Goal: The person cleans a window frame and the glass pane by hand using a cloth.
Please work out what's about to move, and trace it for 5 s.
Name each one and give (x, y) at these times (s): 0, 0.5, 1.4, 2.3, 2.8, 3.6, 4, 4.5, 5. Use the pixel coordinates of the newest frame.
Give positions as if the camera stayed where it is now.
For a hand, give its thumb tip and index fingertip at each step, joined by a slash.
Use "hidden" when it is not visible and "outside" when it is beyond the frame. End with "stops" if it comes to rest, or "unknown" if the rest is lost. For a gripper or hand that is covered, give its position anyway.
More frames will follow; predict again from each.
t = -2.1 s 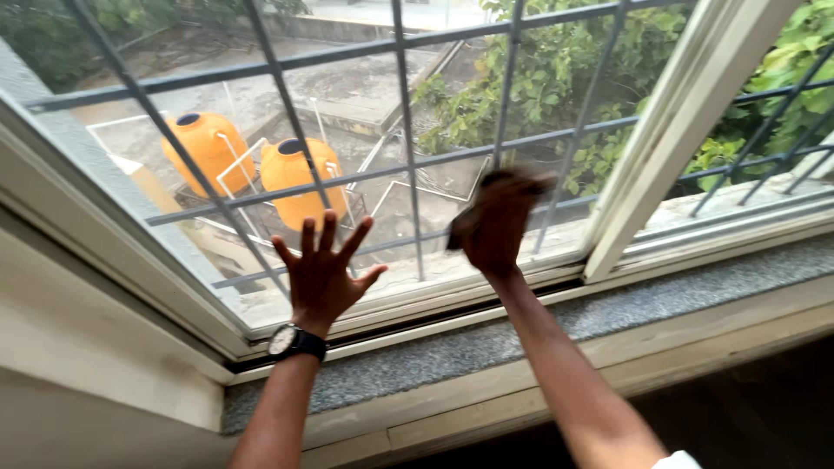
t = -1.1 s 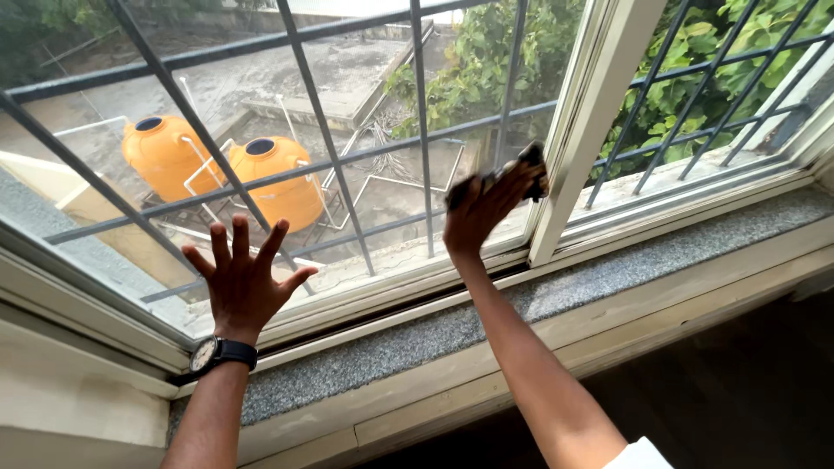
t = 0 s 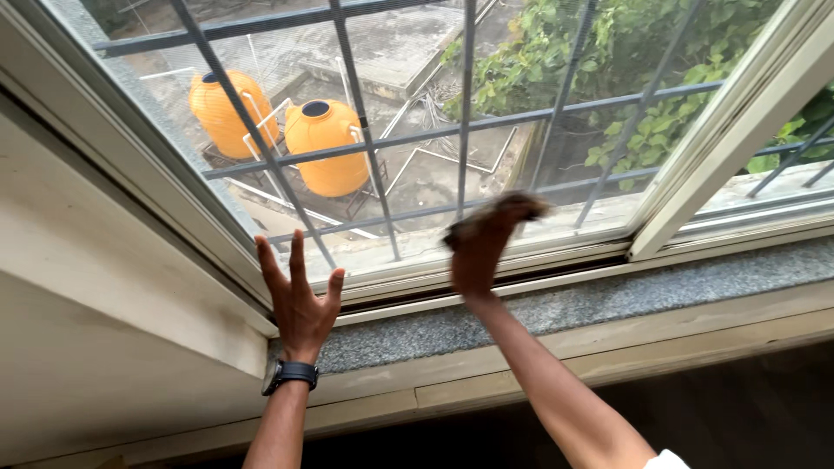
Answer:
dark patterned cloth: (495, 219) (389, 214) (383, 282) (599, 265) (598, 250) (750, 26) outside outside hidden
left hand: (343, 270)/(295, 232) (321, 288)/(269, 239) (343, 275)/(287, 246) (508, 287)/(510, 234) (541, 260)/(568, 209) (678, 39)/outside outside outside unknown
right hand: (463, 227)/(498, 201) (371, 241)/(376, 201) (402, 292)/(366, 291) (617, 285)/(581, 263) (604, 241)/(611, 240) (737, 47)/(762, 2) outside outside unknown

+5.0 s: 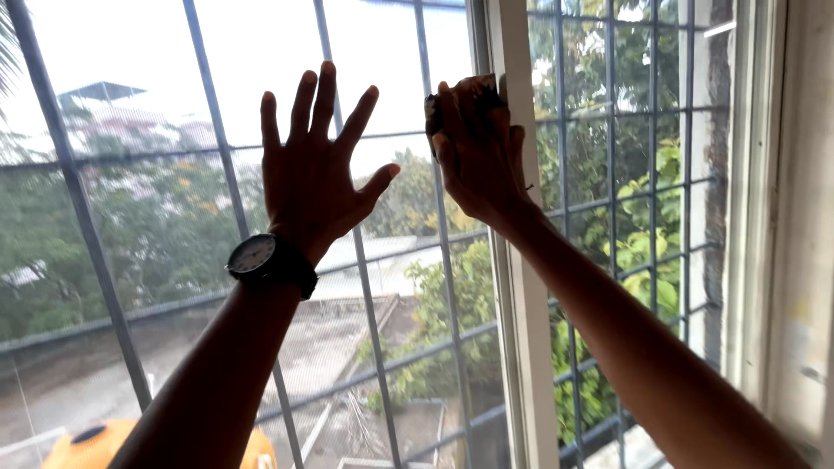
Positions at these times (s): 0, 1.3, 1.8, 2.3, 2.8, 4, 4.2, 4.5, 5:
dark patterned cloth: (467, 115) (427, 21) outside outside outside outside outside outside outside
left hand: (398, 171)/(372, 89) (150, 90)/outside (50, 35)/outside outside outside outside outside outside outside
right hand: (441, 140)/(447, 93) (411, 11)/(401, 5) outside outside outside outside outside outside outside

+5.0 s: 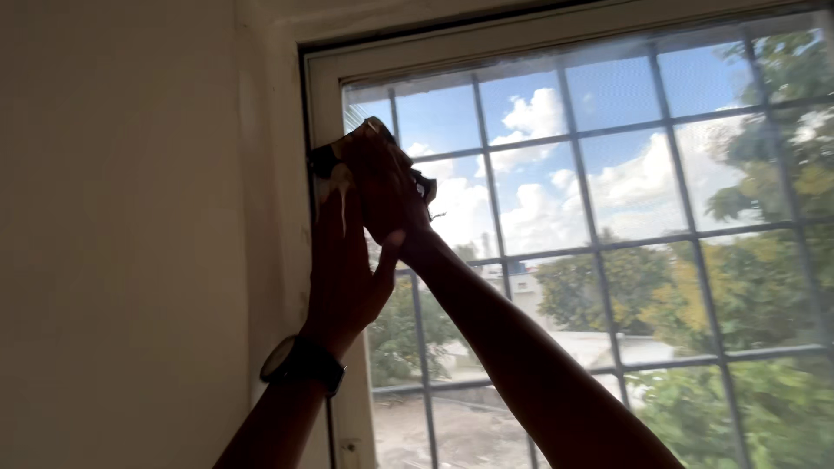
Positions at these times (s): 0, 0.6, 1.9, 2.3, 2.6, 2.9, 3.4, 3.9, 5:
dark patterned cloth: (374, 159) (375, 132) (389, 241) (374, 279) (376, 383) (360, 364) (366, 391) (346, 445) outside
left hand: (404, 236)/(353, 184) (381, 164)/(324, 115) (388, 268)/(318, 210) (386, 392)/(319, 321) (379, 461)/(305, 379) outside/(303, 385) (378, 467)/(303, 383) outside outside
right hand: (355, 179)/(349, 142) (331, 167)/(326, 113) (338, 287)/(340, 226) (337, 329)/(328, 277) (335, 432)/(321, 377) (314, 413)/(304, 361) (317, 443)/(316, 383) outside/(293, 432) outside

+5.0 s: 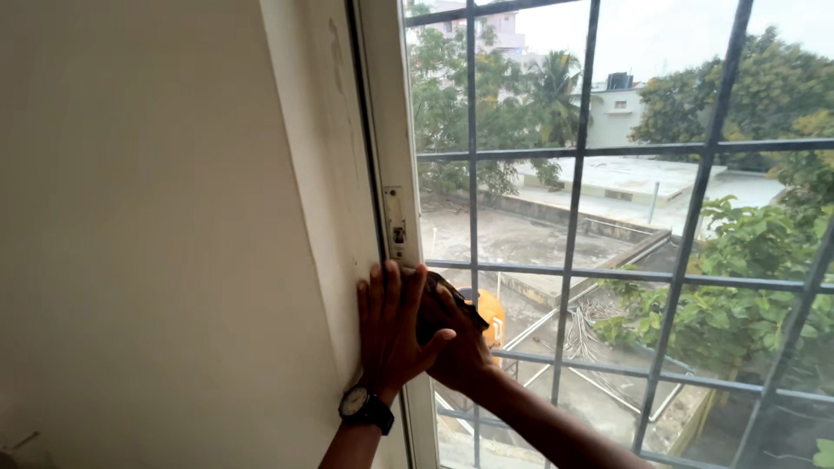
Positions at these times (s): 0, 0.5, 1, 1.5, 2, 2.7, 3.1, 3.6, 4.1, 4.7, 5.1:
dark patterned cloth: (450, 302) (435, 293) (427, 365) (429, 344) (429, 462) outside outside outside outside outside outside
left hand: (455, 326)/(412, 261) (435, 353)/(382, 296) (428, 390)/(374, 332) (448, 364)/(398, 302) outside/(405, 450) outside outside outside outside outside outside
right hand: (409, 339)/(400, 296) (412, 321)/(391, 283) (402, 394)/(394, 356) (392, 387)/(388, 345) outside/(401, 460) outside outside outside outside outside outside

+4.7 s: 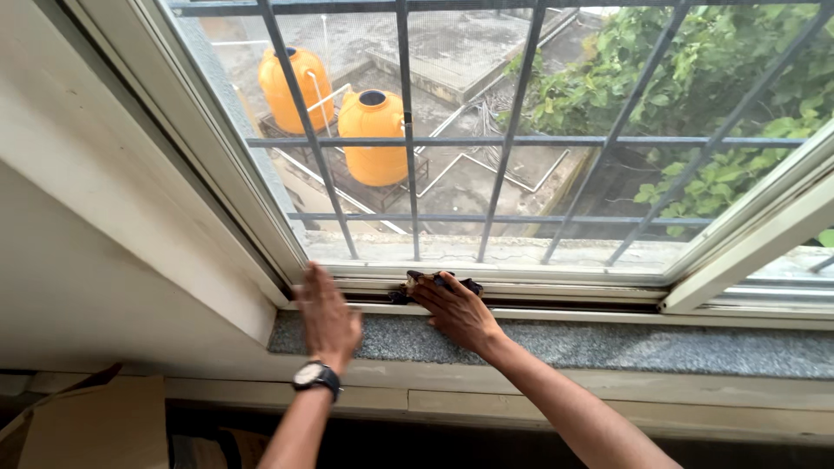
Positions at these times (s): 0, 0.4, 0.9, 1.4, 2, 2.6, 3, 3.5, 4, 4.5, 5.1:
dark patterned cloth: (435, 285) (446, 289) (479, 283) (511, 294) (517, 286) (610, 292) (608, 294) (598, 292) (589, 283) (636, 228) (682, 201)
left hand: (364, 303)/(320, 263) (421, 331)/(410, 289) (422, 316)/(397, 276) (474, 330)/(474, 285) (479, 328)/(486, 281) (479, 336)/(485, 282) (560, 335)/(566, 283) (557, 331)/(560, 281) (558, 314)/(561, 270) (456, 209)/(425, 165) (583, 207)/(574, 158)
right hand: (429, 324)/(410, 291) (430, 329)/(413, 295) (467, 324)/(457, 285) (502, 322)/(484, 299) (508, 292)/(499, 290) (623, 287)/(611, 286) (580, 293)/(578, 293) (608, 291)/(601, 287) (582, 279)/(606, 284) (609, 225)/(669, 220) (687, 169)/(701, 167)

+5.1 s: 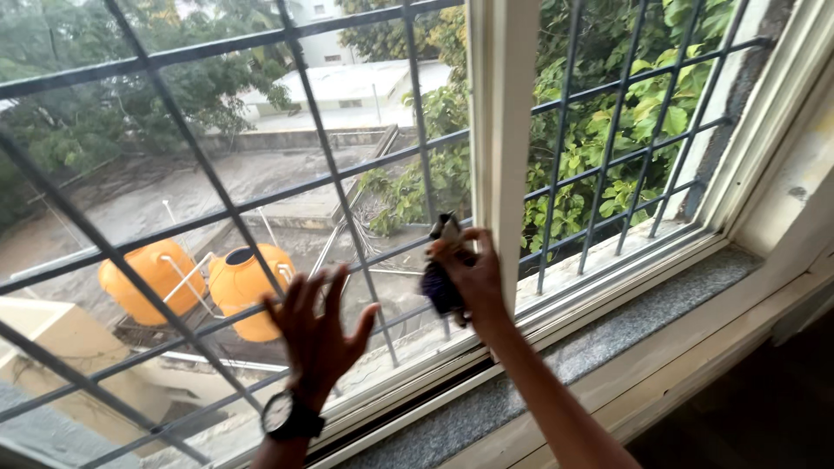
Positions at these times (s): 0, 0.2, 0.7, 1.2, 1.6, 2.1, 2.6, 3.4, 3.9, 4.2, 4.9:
dark patterned cloth: (447, 271) (517, 201) (555, 68) outside outside outside outside outside outside outside outside
left hand: (377, 308)/(346, 269) (465, 256)/(446, 207) (540, 106)/outside outside outside outside outside outside unknown
right hand: (432, 247)/(450, 238) (542, 174)/(537, 164) (563, 61)/(571, 12) (505, 31)/outside outside outside outside outside outside outside outside

